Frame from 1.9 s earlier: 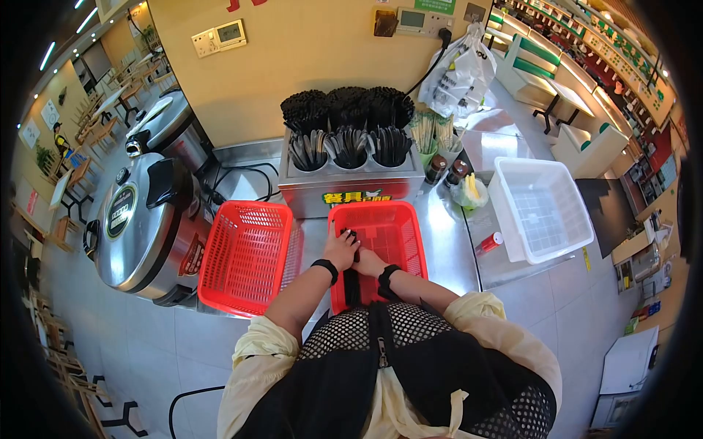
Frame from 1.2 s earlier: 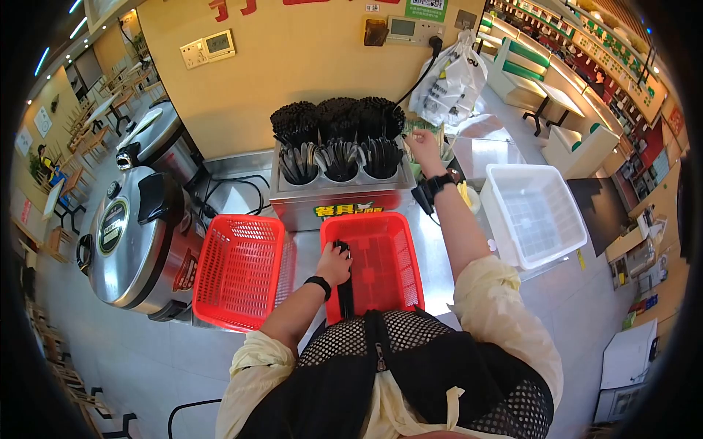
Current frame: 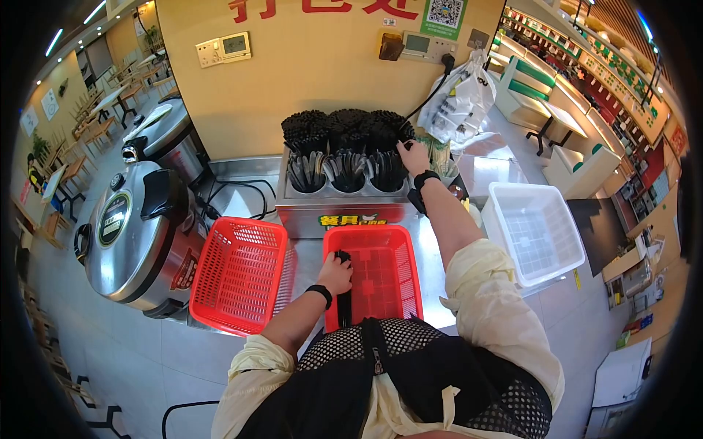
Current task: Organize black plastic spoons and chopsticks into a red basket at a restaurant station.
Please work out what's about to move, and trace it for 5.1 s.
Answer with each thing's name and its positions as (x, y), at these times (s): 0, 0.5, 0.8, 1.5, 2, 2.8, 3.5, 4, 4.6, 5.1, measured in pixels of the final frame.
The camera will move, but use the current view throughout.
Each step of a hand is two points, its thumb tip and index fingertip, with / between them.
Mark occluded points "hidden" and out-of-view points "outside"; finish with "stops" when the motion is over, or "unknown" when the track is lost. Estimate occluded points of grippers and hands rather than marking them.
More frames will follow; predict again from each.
small bunch of black chopsticks: hidden (404, 135) (411, 144) (424, 152) (458, 168) (362, 287) hidden hidden hidden hidden
right hand: (398, 142)/(403, 146) (402, 139)/(411, 143) (416, 137)/(418, 140) (434, 142)/(435, 149) (487, 169)/(478, 169) (360, 269)/(361, 277) (355, 287)/(358, 278) (398, 200)/(398, 200) (399, 144)/(406, 149) (405, 141)/(412, 150)

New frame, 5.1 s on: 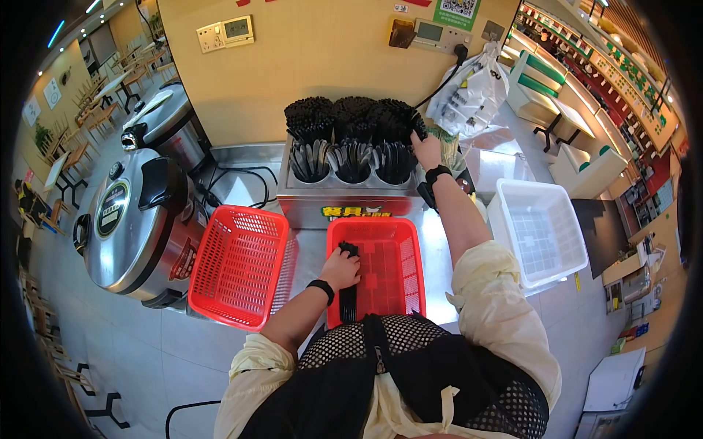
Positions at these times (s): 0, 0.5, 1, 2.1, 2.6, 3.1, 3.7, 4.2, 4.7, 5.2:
small bunch of black chopsticks: (417, 130) (421, 135) (424, 136) (429, 144) (430, 146) (430, 146) (431, 136) (468, 173) (375, 279) hidden
right hand: (413, 130)/(420, 140) (425, 128)/(428, 135) (430, 127)/(432, 131) (435, 135)/(438, 140) (436, 138)/(439, 143) (436, 139)/(439, 144) (442, 123)/(446, 127) (481, 168)/(479, 177) (372, 251)/(379, 258) (358, 268)/(360, 261)

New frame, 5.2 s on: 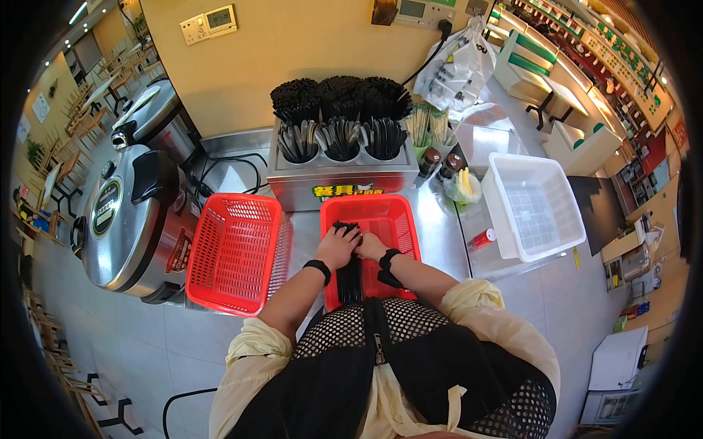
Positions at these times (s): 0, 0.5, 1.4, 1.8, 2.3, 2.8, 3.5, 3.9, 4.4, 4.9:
small bunch of black chopsticks: hidden hidden hidden (406, 103) (410, 108) (428, 109) (447, 178) (389, 248) (379, 262) (379, 266)
left hand: (350, 248)/(359, 235) (347, 252)/(356, 241) (347, 251)/(356, 240) (348, 251)/(356, 240) (348, 251)/(356, 239) (347, 252)/(356, 239) (347, 254)/(354, 240) (352, 256)/(361, 241) (357, 262)/(364, 250) (351, 237)/(356, 223)
right hand: (353, 248)/(355, 241) (369, 211)/(369, 214) (401, 109)/(404, 117) (407, 100)/(416, 104) (416, 95)/(418, 101) (443, 95)/(435, 102) (470, 162)/(461, 170) (393, 220)/(395, 231) (380, 238)/(380, 244) (382, 246)/(382, 253)

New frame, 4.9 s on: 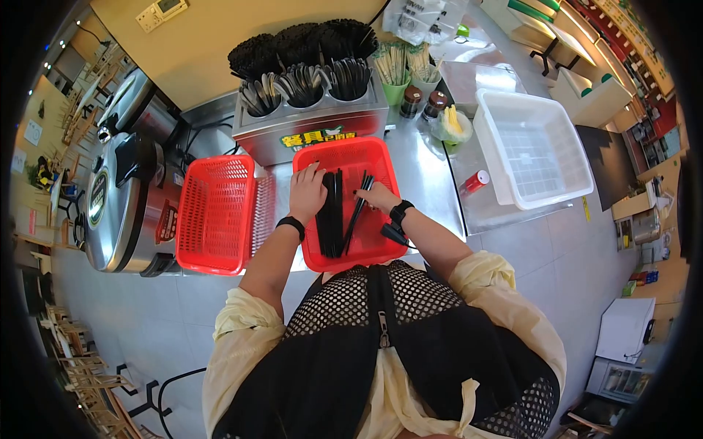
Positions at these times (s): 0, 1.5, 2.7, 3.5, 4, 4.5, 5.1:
left hand: (320, 185)/(324, 170) (329, 194)/(338, 181) (331, 201)/(339, 192) (330, 202)/(338, 192) stops
right hand: (356, 192)/(358, 200) (345, 200)/(347, 189) (344, 207)/(345, 199) (378, 62)/(383, 60) (360, 51)/(367, 56) (377, 37)/(381, 41) (387, 40)/(392, 46)

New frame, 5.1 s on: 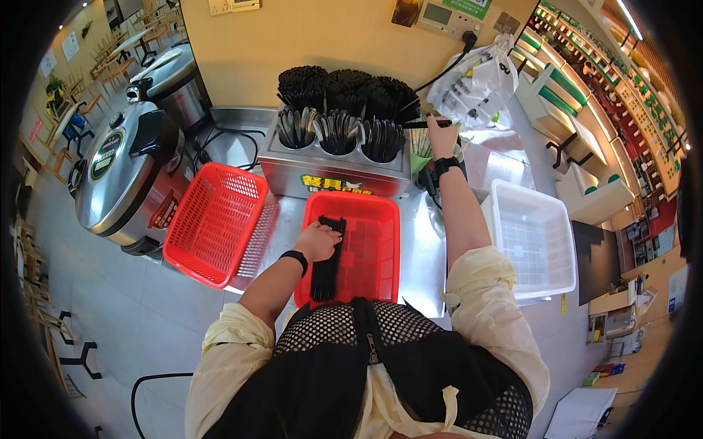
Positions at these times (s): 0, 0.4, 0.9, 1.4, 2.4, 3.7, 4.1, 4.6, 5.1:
small bunch of black chopsticks: (425, 124) (424, 130) (424, 132) (425, 133) (424, 134) (349, 255) hidden hidden hidden
right hand: (431, 116)/(432, 122) (434, 123)/(434, 130) (433, 125)/(432, 132) (434, 127)/(432, 132) (436, 129)/(434, 135) (347, 240)/(352, 244) (339, 254)/(339, 252) (421, 136)/(425, 131) (406, 113)/(407, 126)

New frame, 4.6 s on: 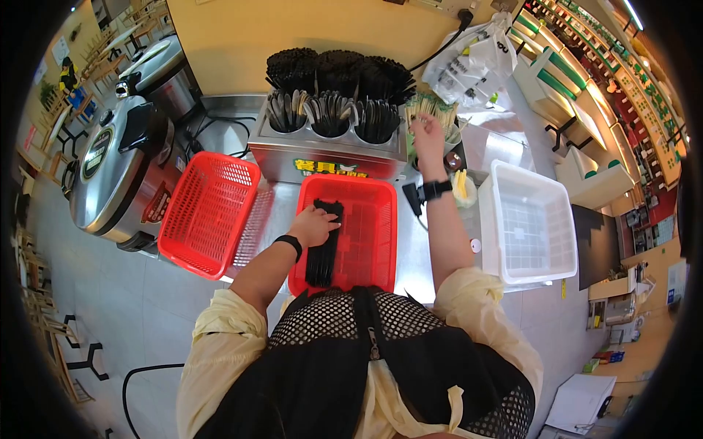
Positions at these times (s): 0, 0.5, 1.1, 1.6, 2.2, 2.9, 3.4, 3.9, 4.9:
small bunch of black chopsticks: hidden (403, 96) (408, 106) (456, 135) (357, 240) (344, 239) hidden hidden hidden
right hand: (416, 116)/(420, 112) (400, 94)/(402, 107) (424, 98)/(419, 100) (495, 155)/(484, 151) (360, 211)/(360, 221) (338, 229)/(347, 226) (334, 238)/(346, 224) (332, 243)/(348, 218) (361, 193)/(356, 188)

